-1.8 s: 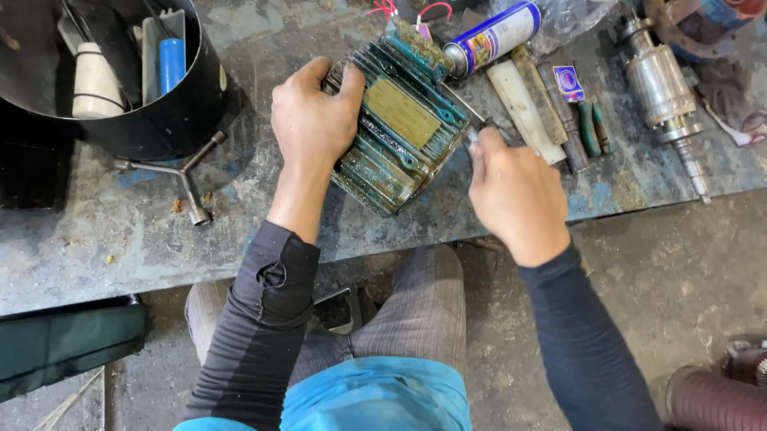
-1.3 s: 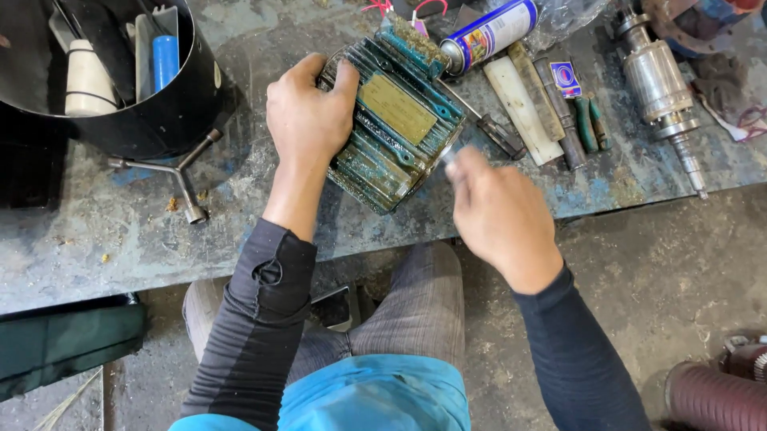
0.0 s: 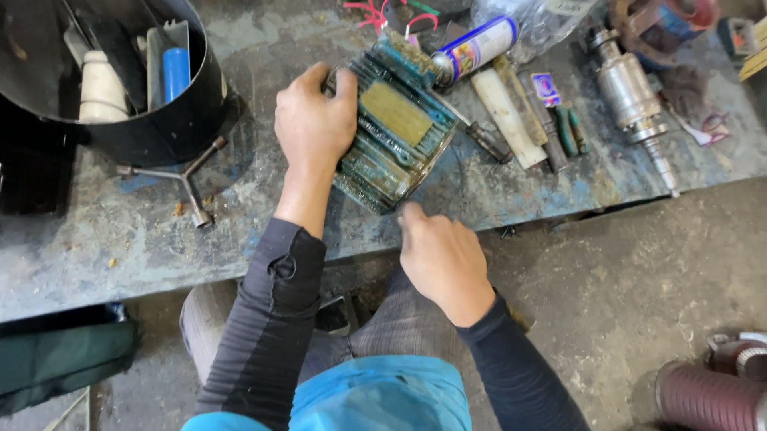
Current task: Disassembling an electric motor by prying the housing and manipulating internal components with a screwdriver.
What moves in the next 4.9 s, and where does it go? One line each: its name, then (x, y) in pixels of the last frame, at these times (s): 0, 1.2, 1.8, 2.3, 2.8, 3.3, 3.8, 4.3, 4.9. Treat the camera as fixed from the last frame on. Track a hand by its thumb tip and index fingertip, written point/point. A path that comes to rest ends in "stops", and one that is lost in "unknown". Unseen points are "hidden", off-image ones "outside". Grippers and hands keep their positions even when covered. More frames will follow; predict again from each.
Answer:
chisel with yellow and black handle: (404, 210) (440, 169) (438, 169) (379, 245) (401, 331) (405, 278) (425, 249) (416, 245) (422, 243)
left hand: (341, 70)/(326, 107) (341, 71)/(328, 105) (341, 71)/(325, 105) (342, 69)/(322, 100) (323, 281)/(330, 282) (225, 330)/(234, 305) (405, 226)/(413, 235) (400, 220)/(409, 232) (405, 220)/(416, 224)
right hand: (408, 223)/(415, 230) (445, 177)/(447, 177) (442, 177)/(444, 184) (386, 254)/(382, 247) (397, 313)/(383, 317) (405, 290)/(394, 270) (427, 265)/(419, 241) (420, 261)/(419, 256) (428, 255)/(427, 256)

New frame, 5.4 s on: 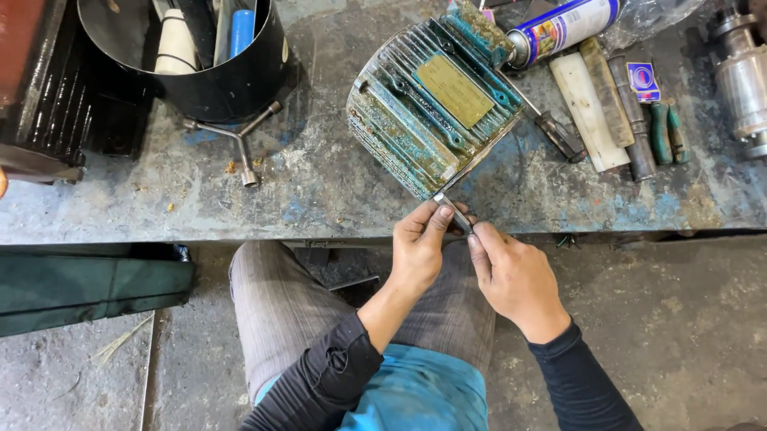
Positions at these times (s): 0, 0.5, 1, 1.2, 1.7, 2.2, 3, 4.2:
left hand: (453, 204)/(465, 207) (443, 206)/(456, 212) (440, 215)/(451, 220) (445, 207)/(457, 205) (440, 205)/(453, 209) stops
right hand: (472, 242)/(474, 238) (470, 246)/(472, 243) (470, 261)/(471, 260) (472, 250)/(475, 249) (455, 251)/(458, 247) (461, 249)/(465, 244) (466, 244)/(468, 239) (467, 243)/(470, 235)

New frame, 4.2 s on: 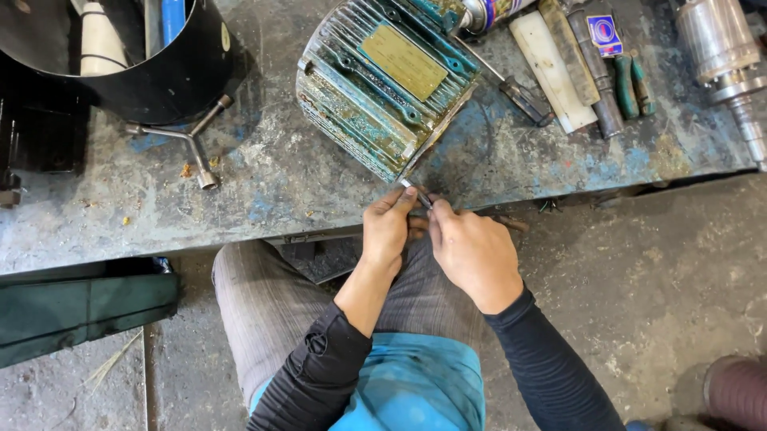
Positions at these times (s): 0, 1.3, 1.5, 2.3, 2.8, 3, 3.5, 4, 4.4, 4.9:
chisel with yellow and black handle: (427, 202) (428, 200) (429, 198) (426, 198) (430, 194) (430, 194) (418, 202) (402, 228) (411, 222) (421, 233)
left hand: (410, 190)/(420, 189) (408, 194)/(416, 187) (411, 192)/(419, 186) (409, 191)/(417, 185) (409, 183)/(421, 188) (408, 181)/(419, 187) (397, 192)/(405, 184) (390, 198)/(397, 193) (403, 180)/(411, 189) (415, 171)/(409, 202)
right hand: (438, 222)/(440, 213) (444, 215)/(440, 208) (445, 210)/(443, 206) (442, 215)/(440, 211) (447, 212)/(448, 209) (445, 210)/(448, 210) (438, 219)/(431, 212) (403, 243)/(391, 236) (414, 228)/(395, 229) (423, 203)/(412, 237)

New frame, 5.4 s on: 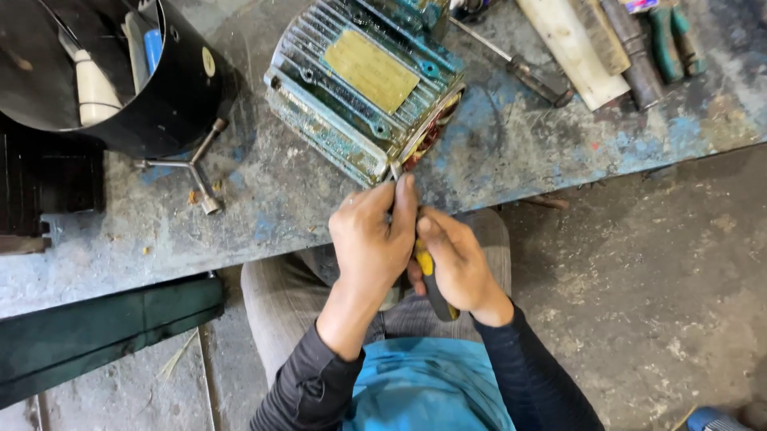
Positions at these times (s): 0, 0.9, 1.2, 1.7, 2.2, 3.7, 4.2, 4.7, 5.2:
chisel with yellow and black handle: (423, 255) (441, 255) (456, 243) (449, 247) (431, 260) (405, 237) (422, 270) (417, 280) (404, 231)
left hand: (408, 182)/(405, 215) (424, 169)/(411, 206) (453, 164)/(422, 200) (439, 170)/(416, 209) (418, 185)/(409, 224) (396, 194)/(399, 230) (410, 193)/(397, 233) (395, 197)/(389, 233) (387, 196)/(369, 226)
right hand: (422, 217)/(411, 256) (435, 225)/(417, 222) (451, 209)/(425, 214) (438, 204)/(419, 223) (430, 222)/(411, 235) (405, 229)/(395, 247) (411, 223)/(404, 253) (406, 231)/(397, 259) (376, 227)/(370, 228)

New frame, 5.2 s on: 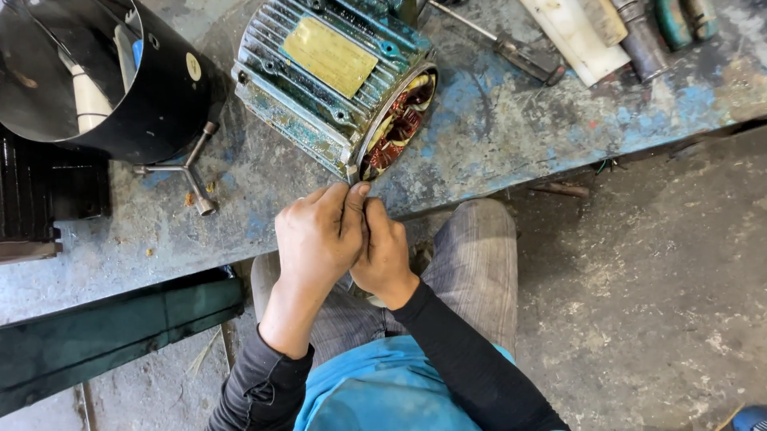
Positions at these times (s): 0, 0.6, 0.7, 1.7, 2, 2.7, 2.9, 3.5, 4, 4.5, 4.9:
teal finned electric motor housing: (336, 80) (336, 80) (336, 80) (336, 80) (336, 80) (336, 80) (336, 80) (336, 80) (336, 80) (329, 79) (289, 163)
chisel with yellow and black handle: (380, 222) (362, 162) (359, 163) (362, 158) (355, 184) (355, 179) (358, 173) (464, 259) (529, 145) (542, 113) (542, 113)
left hand: (360, 187)/(346, 219) (364, 173)/(346, 207) (362, 168)/(341, 210) (375, 162)/(353, 209) (369, 190)/(346, 235) (367, 186)/(363, 226) (370, 181)/(367, 218) (276, 232)/(286, 284) (227, 186)/(269, 229) (280, 27)/(265, 74) (214, 192)/(214, 155)
right hand: (353, 219)/(348, 221) (358, 220)/(365, 191) (354, 221)/(374, 182) (372, 210)/(373, 183) (377, 226)/(376, 233) (385, 221)/(376, 231) (380, 212)/(378, 224) (467, 234)/(455, 249) (507, 143)/(523, 134) (496, 158)/(495, 143) (427, 156)/(422, 125)

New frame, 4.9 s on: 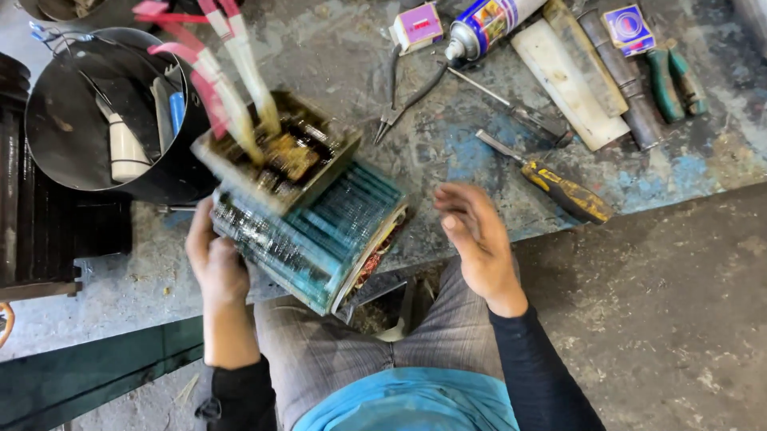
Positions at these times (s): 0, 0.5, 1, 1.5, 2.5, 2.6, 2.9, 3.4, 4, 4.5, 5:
teal finned electric motor housing: (309, 213) (294, 248) (408, 190) (429, 170) (352, 193) (351, 192) (341, 195) (335, 215) (336, 202) stops
chisel with yellow and black handle: (545, 180) (545, 180) (545, 180) (545, 180) (540, 168) (538, 182) (534, 263) (422, 331) (408, 318) (385, 336) (384, 345)
left hand: (233, 237)/(236, 203) (226, 243)/(232, 210) (305, 137)/(327, 107) (283, 210)/(269, 175) (270, 207)/(260, 187) (275, 188)/(254, 164) (265, 173)/(261, 161) (265, 174)/(255, 155) (364, 298)/(369, 299) (400, 284)/(369, 286) (372, 292)/(367, 292)
right hand: (445, 217)/(439, 187) (368, 205)/(337, 178) (511, 171)/(489, 136) (595, 162)/(513, 127) (546, 178)/(552, 158) (538, 190)/(548, 169) (525, 274)/(516, 263) (411, 317)/(407, 317) (398, 308)/(392, 308) (397, 302)/(380, 307) (390, 297)/(376, 301)

